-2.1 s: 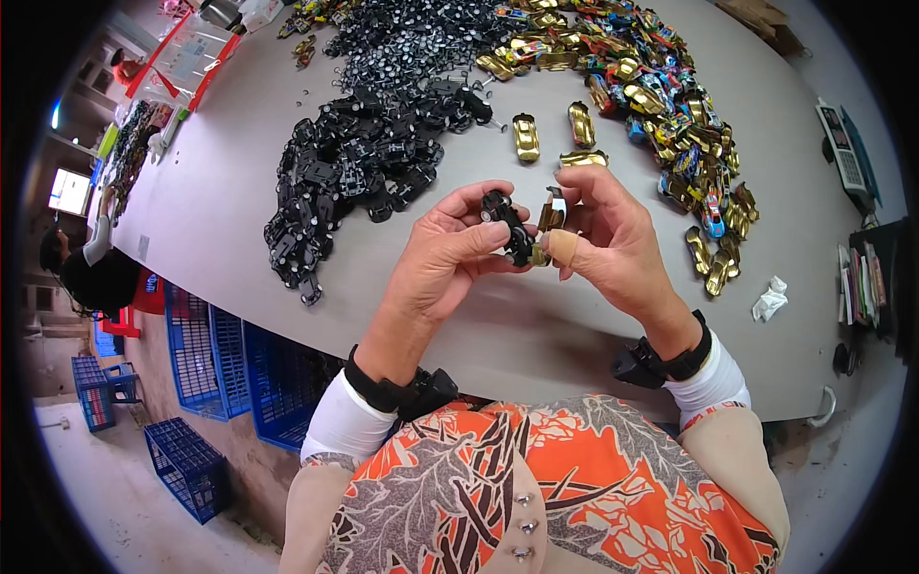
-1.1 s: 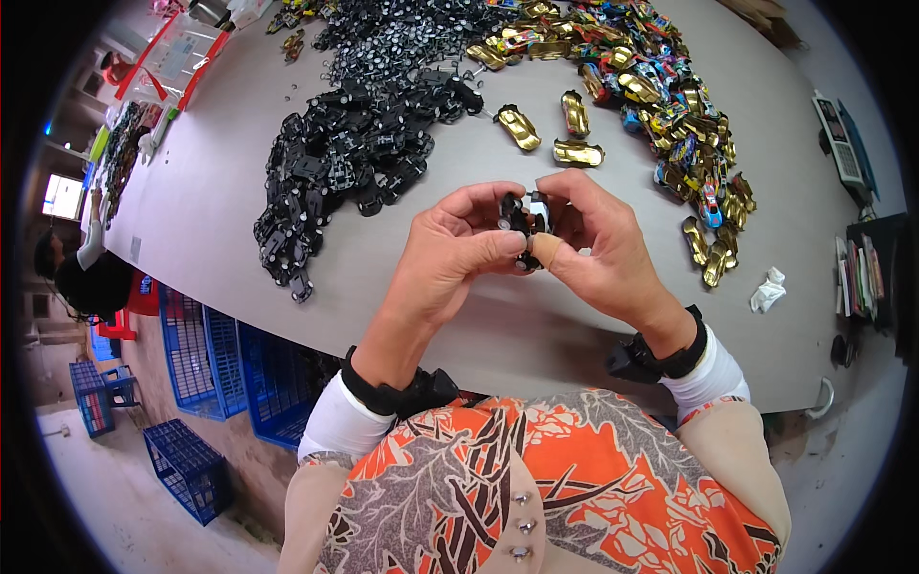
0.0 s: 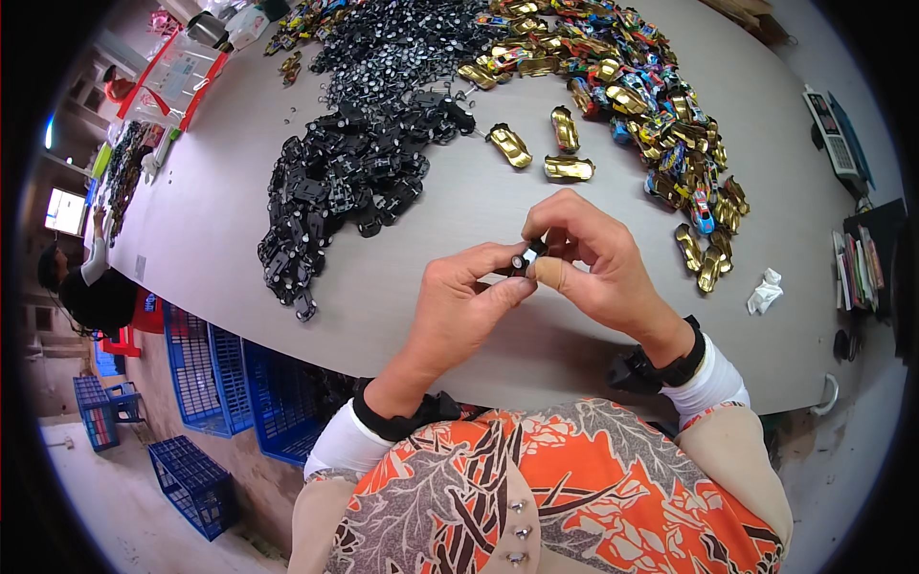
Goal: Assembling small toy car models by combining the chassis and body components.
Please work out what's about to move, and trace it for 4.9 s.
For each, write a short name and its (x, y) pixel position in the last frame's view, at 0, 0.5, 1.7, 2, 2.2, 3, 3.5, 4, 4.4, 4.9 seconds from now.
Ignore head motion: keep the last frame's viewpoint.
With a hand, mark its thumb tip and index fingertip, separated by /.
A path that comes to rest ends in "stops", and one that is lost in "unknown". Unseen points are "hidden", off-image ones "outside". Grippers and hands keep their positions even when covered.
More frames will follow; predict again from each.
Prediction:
black toy car chassis: (526, 260) (516, 273) (531, 279) (526, 253) (485, 248) (500, 303) (437, 359) hidden hidden hidden
gold toy car body: (569, 168) (569, 168) (569, 168) (569, 168) (569, 168) (569, 168) (569, 168) (559, 186) (564, 216) (554, 231)
left hand: (525, 289)/(531, 249) (520, 280)/(520, 260) (536, 290)/(529, 262) (533, 260)/(526, 241) (493, 243)/(497, 231) (516, 319)/(516, 309) (449, 370)/(448, 358) (321, 309)/(316, 298) (404, 213)/(407, 196) (469, 238)/(478, 211)
right hand: (539, 263)/(534, 235) (554, 287)/(548, 241) (549, 283)/(546, 277) (549, 278)/(555, 271) (528, 279)/(533, 278) (522, 307)/(524, 299) (480, 321)/(477, 307) (568, 200)/(564, 183) (569, 233)/(570, 211) (578, 243)/(569, 227)

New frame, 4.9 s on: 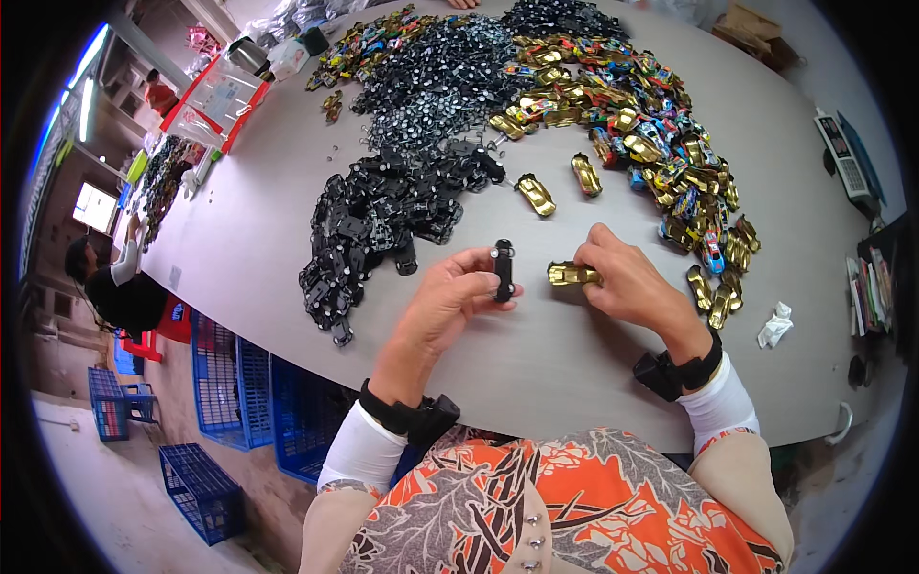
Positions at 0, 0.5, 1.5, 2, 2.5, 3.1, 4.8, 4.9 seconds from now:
gold toy car body: (572, 274) (546, 284) (578, 275) (579, 278) (563, 295) (564, 284) (555, 305) (554, 304)
black toy car chassis: (503, 271) (536, 294) (541, 271) (532, 271) (523, 267) (542, 279) (549, 298) (548, 297)
left hand: (495, 279)/(504, 255) (534, 309)/(539, 269) (531, 269)/(546, 230) (527, 262)/(531, 240) (510, 248)/(509, 260) (554, 303)/(549, 259) (559, 305)/(567, 291) (557, 308)/(563, 293)
right hand: (594, 285)/(587, 270) (558, 298)/(544, 265) (594, 266)/(578, 234) (594, 263)/(572, 238) (577, 293)/(559, 266) (567, 286)/(560, 258) (565, 293)/(560, 286) (562, 295)/(559, 288)

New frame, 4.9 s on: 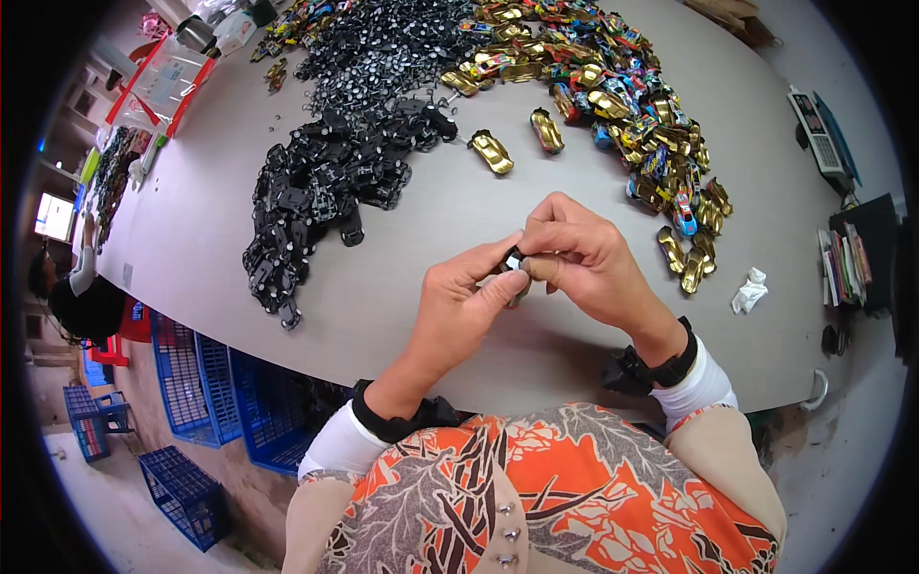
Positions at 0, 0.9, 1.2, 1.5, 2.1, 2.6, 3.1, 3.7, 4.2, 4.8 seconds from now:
gold toy car body: (518, 273) (522, 278) (524, 294) (523, 297) hidden hidden hidden hidden hidden hidden
black toy car chassis: (510, 264) (516, 274) (521, 291) (521, 288) (498, 285) (489, 255) (489, 286) (401, 356) hidden hidden
gold, green and yellow toy car body: (491, 152) (491, 152) (491, 152) (491, 152) (491, 152) (491, 152) (491, 152) (491, 152) (506, 204) (521, 202)
black toy car chassis: (350, 227) (350, 227) (350, 227) (350, 227) (350, 227) (350, 227) (350, 227) (350, 227) (350, 227) (425, 239)
left hand: (520, 275)/(526, 259) (511, 287)/(507, 275) (513, 298)/(525, 259) (511, 287)/(522, 263) (511, 294)/(497, 271) (491, 248)/(484, 224) (499, 293)/(492, 238) (409, 362)/(404, 328) (316, 306)/(314, 301) (416, 265)/(418, 222)
right hand: (526, 261)/(522, 253) (521, 287)/(531, 258) (534, 291)/(540, 267) (539, 292)/(540, 278) (529, 290)/(522, 284) (515, 290)/(520, 284) (521, 270)/(516, 264) (453, 305)/(456, 282) (516, 187)/(502, 173) (527, 212)/(522, 191)

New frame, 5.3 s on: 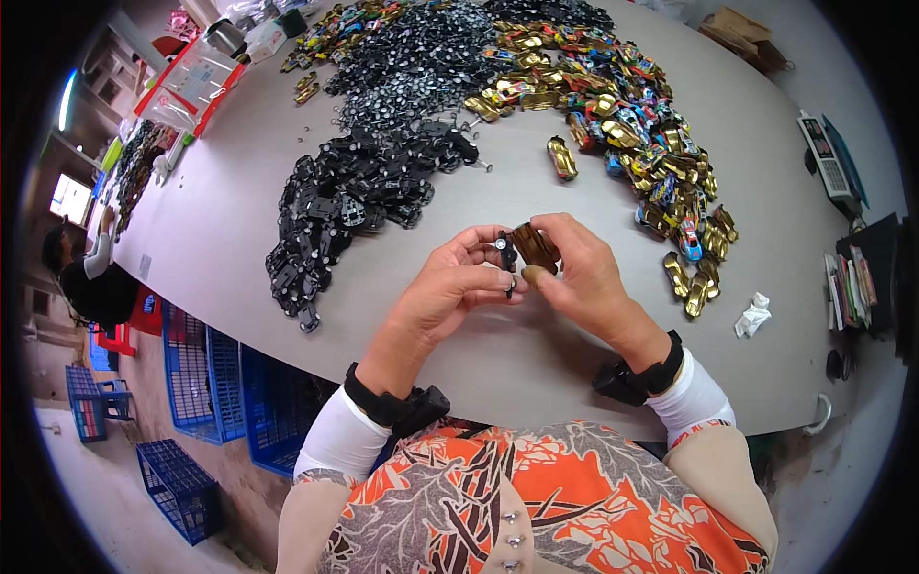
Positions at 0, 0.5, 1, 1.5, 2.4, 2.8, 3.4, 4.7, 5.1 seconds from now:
gold, green and yellow toy car body: (536, 247) (529, 248) (540, 256) (544, 248) (555, 253) (552, 259) (546, 264) hidden hidden
black toy car chassis: (507, 260) (518, 261) (511, 272) (503, 255) (502, 256) (512, 264) (524, 271) (531, 300) (528, 311)
left hand: (508, 278)/(509, 235) (515, 263)/(516, 228) (498, 257)/(511, 236) (491, 254)/(499, 230) (502, 267)/(499, 214) (511, 276)/(508, 221) (524, 285)/(519, 227) (540, 322)/(539, 304) (537, 319)/(530, 316)
right hand: (540, 268)/(534, 229) (540, 272)/(540, 230) (553, 273)/(544, 244) (549, 272)/(548, 243) (555, 268)/(565, 213) (551, 276)/(562, 223) (549, 286)/(545, 236) (559, 313)/(551, 290) (554, 318)/(550, 303)

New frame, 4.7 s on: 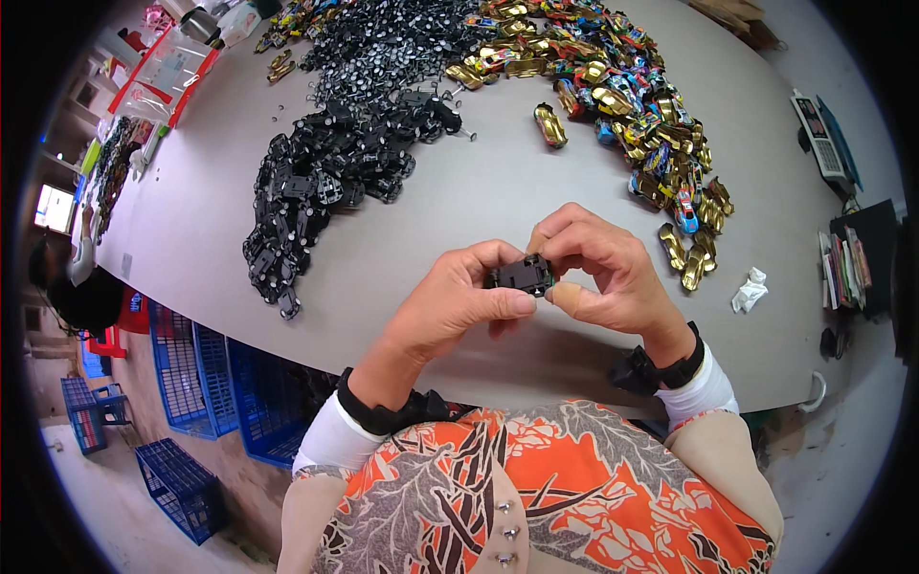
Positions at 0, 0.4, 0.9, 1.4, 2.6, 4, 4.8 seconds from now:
black toy car chassis: (523, 276) (520, 288) (496, 247) (490, 283) hidden hidden hidden
gold toy car body with black and yellow top: (550, 125) (550, 125) (550, 125) (550, 125) (528, 178) (527, 226) (549, 259)
left hand: (533, 299)/(531, 279) (530, 296)/(521, 292) (488, 242)/(480, 219) (500, 284)/(497, 265) (294, 299)/(283, 301) (499, 221)/(515, 235) (473, 272)/(484, 220)
right hand: (553, 288)/(544, 265) (548, 293)/(543, 278) (523, 268)/(530, 261) (517, 264)/(514, 256) (531, 169)/(525, 151) (536, 241)/(529, 220) (551, 263)/(545, 235)

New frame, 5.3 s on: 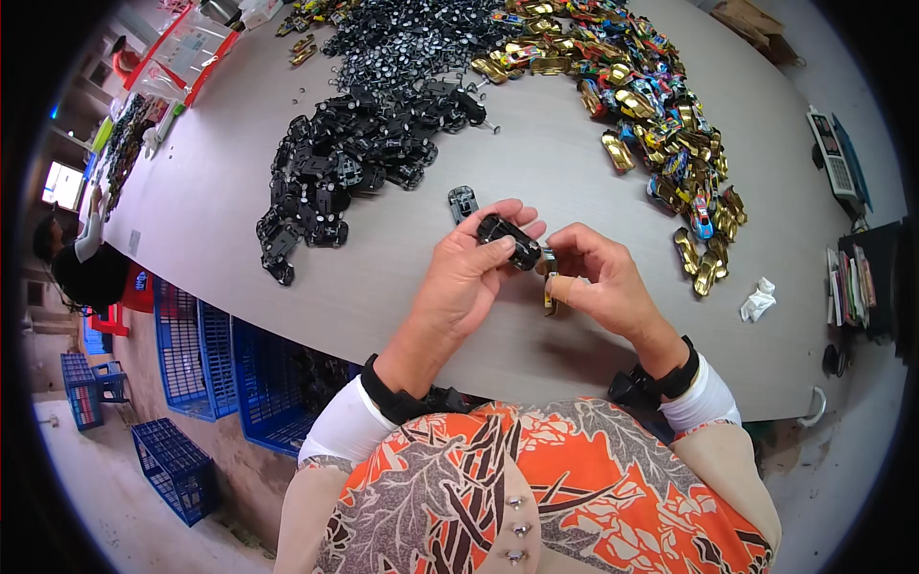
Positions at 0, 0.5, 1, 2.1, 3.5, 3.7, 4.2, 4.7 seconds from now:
gold toy car body with black and yellow top: (549, 280) (561, 255) (575, 260) (550, 275) hidden hidden hidden hidden
black toy car chassis: (510, 241) (511, 249) (525, 256) (534, 278) (537, 266) (527, 253) (523, 285) (474, 313)
left hand: (512, 238)/(513, 203) (508, 242)/(509, 210) (524, 254)/(524, 213) (551, 297)/(558, 247) (538, 268)/(528, 254) (528, 252)/(521, 233) (533, 296)/(543, 283) (480, 324)/(478, 306)
right hand: (550, 282)/(546, 257) (563, 260)/(565, 228) (568, 272)/(571, 233) (566, 266)/(561, 254) (554, 280)/(559, 275) (542, 288)/(548, 284) (551, 279)/(551, 272) (494, 309)/(496, 300)

